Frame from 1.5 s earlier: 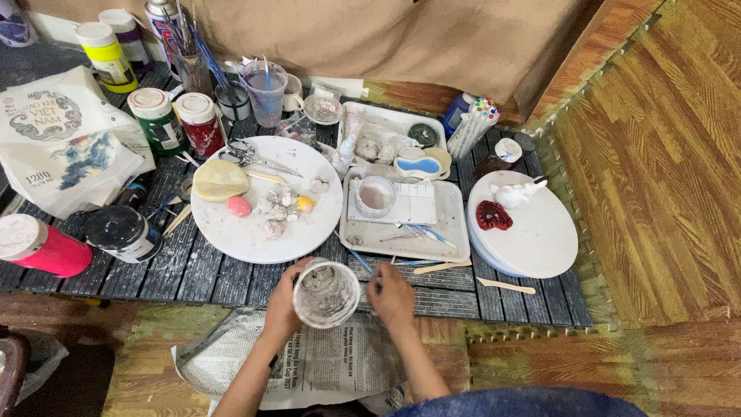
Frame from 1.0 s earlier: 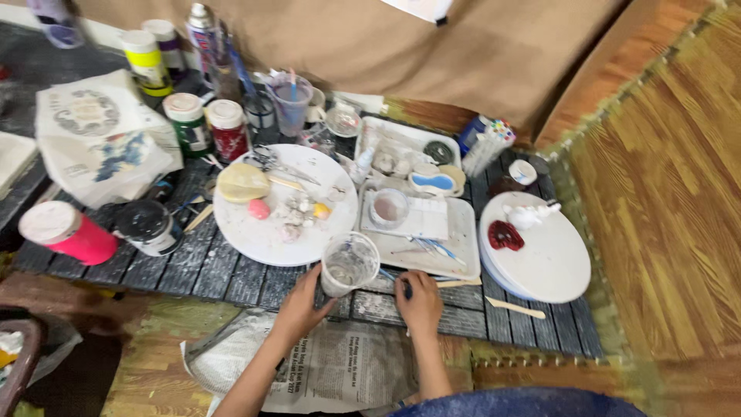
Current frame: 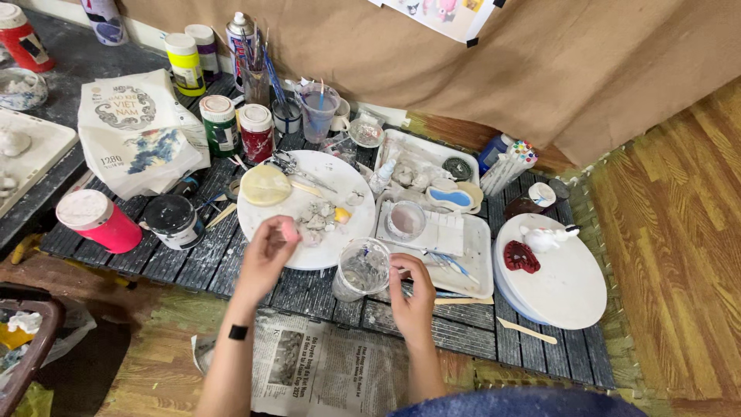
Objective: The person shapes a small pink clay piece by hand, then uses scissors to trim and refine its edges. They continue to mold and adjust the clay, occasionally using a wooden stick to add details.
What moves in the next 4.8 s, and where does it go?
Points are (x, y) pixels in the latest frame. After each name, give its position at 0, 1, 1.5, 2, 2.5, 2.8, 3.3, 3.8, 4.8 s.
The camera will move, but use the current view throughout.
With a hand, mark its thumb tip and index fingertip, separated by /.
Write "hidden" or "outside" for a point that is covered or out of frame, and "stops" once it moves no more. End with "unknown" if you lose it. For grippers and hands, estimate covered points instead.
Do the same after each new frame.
small pink-coated clay ball: (288, 232) (283, 242) (288, 236) (306, 236) (351, 249) (349, 255) (355, 242) (362, 245) (372, 261)
plaster-stained metal scissors: (299, 171) (299, 171) (291, 164) (374, 208) (376, 255) (378, 271) (400, 276) (401, 302) (380, 312)
left hand: (296, 242)/(293, 222) (272, 231)/(290, 230) (274, 237)/(288, 223) (299, 241)/(311, 223) (370, 254)/(373, 234) (373, 249)/(379, 250) (374, 228)/(384, 232) (371, 250)/(357, 234) (377, 271)/(376, 250)
right hand: (393, 268)/(393, 263) (315, 171)/(316, 165) (314, 169)/(316, 166) (409, 189)/(408, 187) (377, 266)/(382, 244) (368, 268)/(386, 254) (400, 286)/(411, 265) (395, 308)/(399, 285) (379, 333)/(360, 318)

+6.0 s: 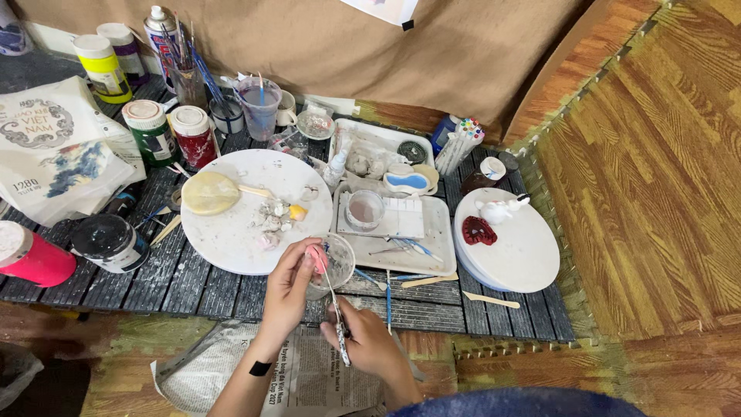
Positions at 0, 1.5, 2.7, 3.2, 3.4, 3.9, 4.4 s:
small pink-coated clay ball: (316, 258) (247, 228) (228, 234) (259, 246) (263, 248) (294, 232) (314, 240)
plaster-stained metal scissors: (336, 310) (255, 290) (286, 325) (392, 278) (395, 270) (404, 266) (404, 266)
left hand: (311, 259)/(319, 241) (254, 225)/(245, 211) (237, 230)/(244, 222) (251, 234)/(266, 240) (254, 245)/(269, 244) (293, 240)/(301, 218) (311, 243)/(318, 221)
right hand: (319, 329)/(329, 314) (240, 290)/(241, 299) (290, 350)/(283, 307) (396, 293)/(403, 273) (402, 287)/(407, 269) (312, 251)/(315, 229) (329, 239)/(326, 234)

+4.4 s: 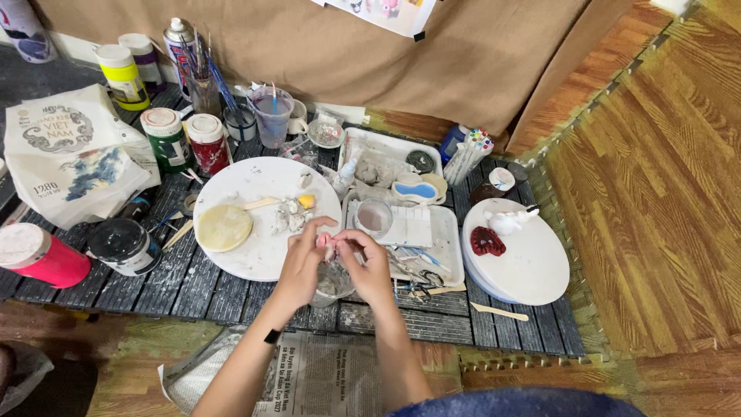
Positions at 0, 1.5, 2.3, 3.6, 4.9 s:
small pink-coated clay ball: (325, 244) (320, 247) (321, 253) (325, 262) (257, 252)
left hand: (322, 248)/(330, 226) (317, 263)/(314, 236) (309, 264)/(319, 236) (319, 264)/(330, 242) (247, 256)/(256, 247)
right hand: (340, 244)/(337, 239) (358, 241)/(346, 241) (330, 263)/(332, 243) (335, 259)/(336, 251) (383, 258)/(376, 248)

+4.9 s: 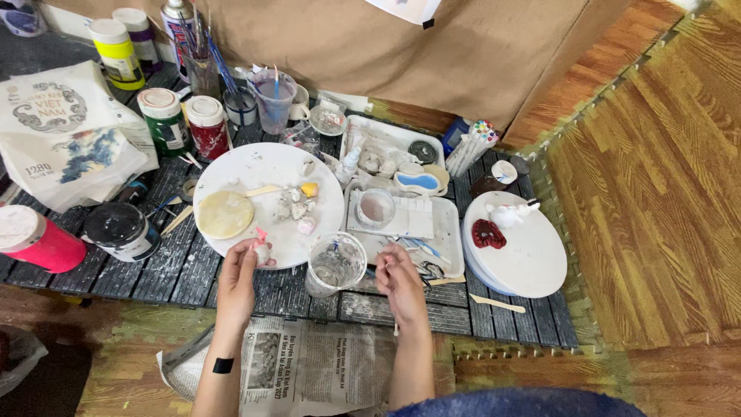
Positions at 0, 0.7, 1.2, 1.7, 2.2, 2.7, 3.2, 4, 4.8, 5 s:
clear plastic cup with plaster residue: (336, 264) (336, 264) (336, 264) (336, 264) (336, 264) (331, 268) (377, 274) (384, 275) stops
small pink-coated clay ball: (262, 248) (263, 241) (263, 236) (263, 236) (263, 236) (263, 236) (263, 236) (268, 237) (278, 266) (279, 268)
pink rubbery scrap: hidden (358, 266) (337, 281) (332, 253) (319, 254) (256, 266) (283, 260) (291, 258) hidden hidden
left hand: (252, 252)/(261, 243) (285, 245)/(276, 225) (330, 282)/(331, 275) (325, 256)/(326, 249) (313, 256)/(316, 249) (248, 267)/(248, 261) (283, 263)/(278, 260) (267, 249)/(261, 223) (267, 273)/(276, 257) (269, 273)/(281, 261)
right hand: (388, 258)/(382, 248) (367, 267)/(369, 260) (342, 283)/(343, 278) (339, 257)/(338, 251) (345, 255)/(342, 249) (342, 291)/(352, 277) (382, 298)/(394, 290) (291, 313)/(294, 308) (288, 271)/(288, 251) (298, 264)/(294, 258)

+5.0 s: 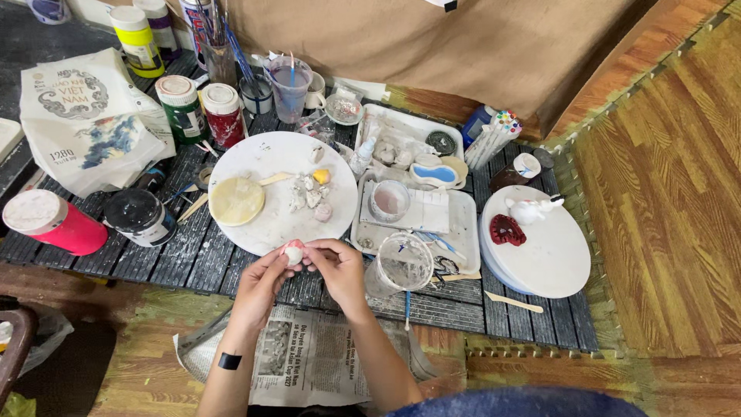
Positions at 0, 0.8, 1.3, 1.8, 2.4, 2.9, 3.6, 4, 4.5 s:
small pink-coated clay ball: (293, 254) (292, 264) (321, 272) (317, 283) (321, 284) (321, 278) (325, 282) (326, 276) (329, 277)
left hand: (283, 258)/(294, 246) (276, 259)/(296, 260) (317, 281)/(325, 261) (308, 287)/(324, 273) (310, 284)/(326, 277) (307, 274)/(328, 269) (311, 268)/(336, 270) (331, 286)/(334, 258) (326, 287)/(335, 258)
right hand: (311, 250)/(308, 244) (320, 312)/(314, 311) (332, 273)/(335, 269) (339, 276)/(344, 272) (337, 280)/(335, 276) (343, 291)/(342, 272) (338, 282)/(340, 282) stops

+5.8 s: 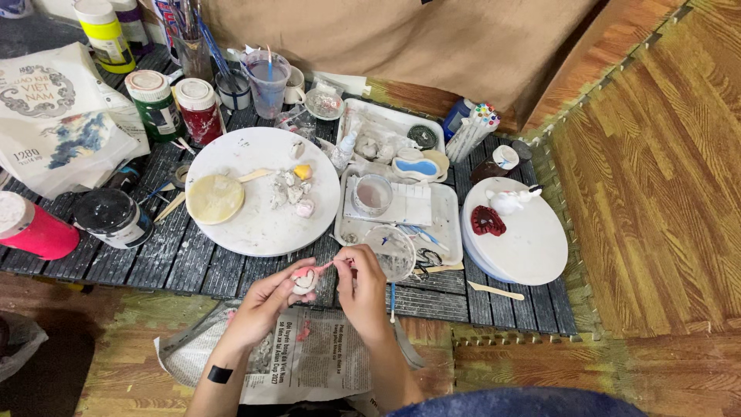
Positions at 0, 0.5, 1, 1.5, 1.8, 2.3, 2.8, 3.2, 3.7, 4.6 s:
small pink-coated clay ball: (303, 280) (304, 276) (301, 275) (301, 270) (297, 268) (297, 267) (313, 275) (315, 274) (316, 272) (327, 272)
left hand: (293, 282)/(310, 262) (292, 280)/(308, 255) (287, 282)/(307, 268) (284, 266)/(304, 254) (280, 264)/(302, 252) (295, 276)/(295, 250) (307, 286)/(306, 263) (303, 283)/(303, 270) (299, 276)/(299, 266) (307, 285)/(307, 278)
right hand: (338, 261)/(339, 258) (320, 274)/(318, 263) (321, 269)/(318, 272) (335, 268)/(328, 268) (322, 274)/(316, 276) (304, 328)/(296, 318) (318, 287)/(318, 265) (319, 284)/(318, 263) (317, 282)/(326, 262) (333, 279)/(331, 266)

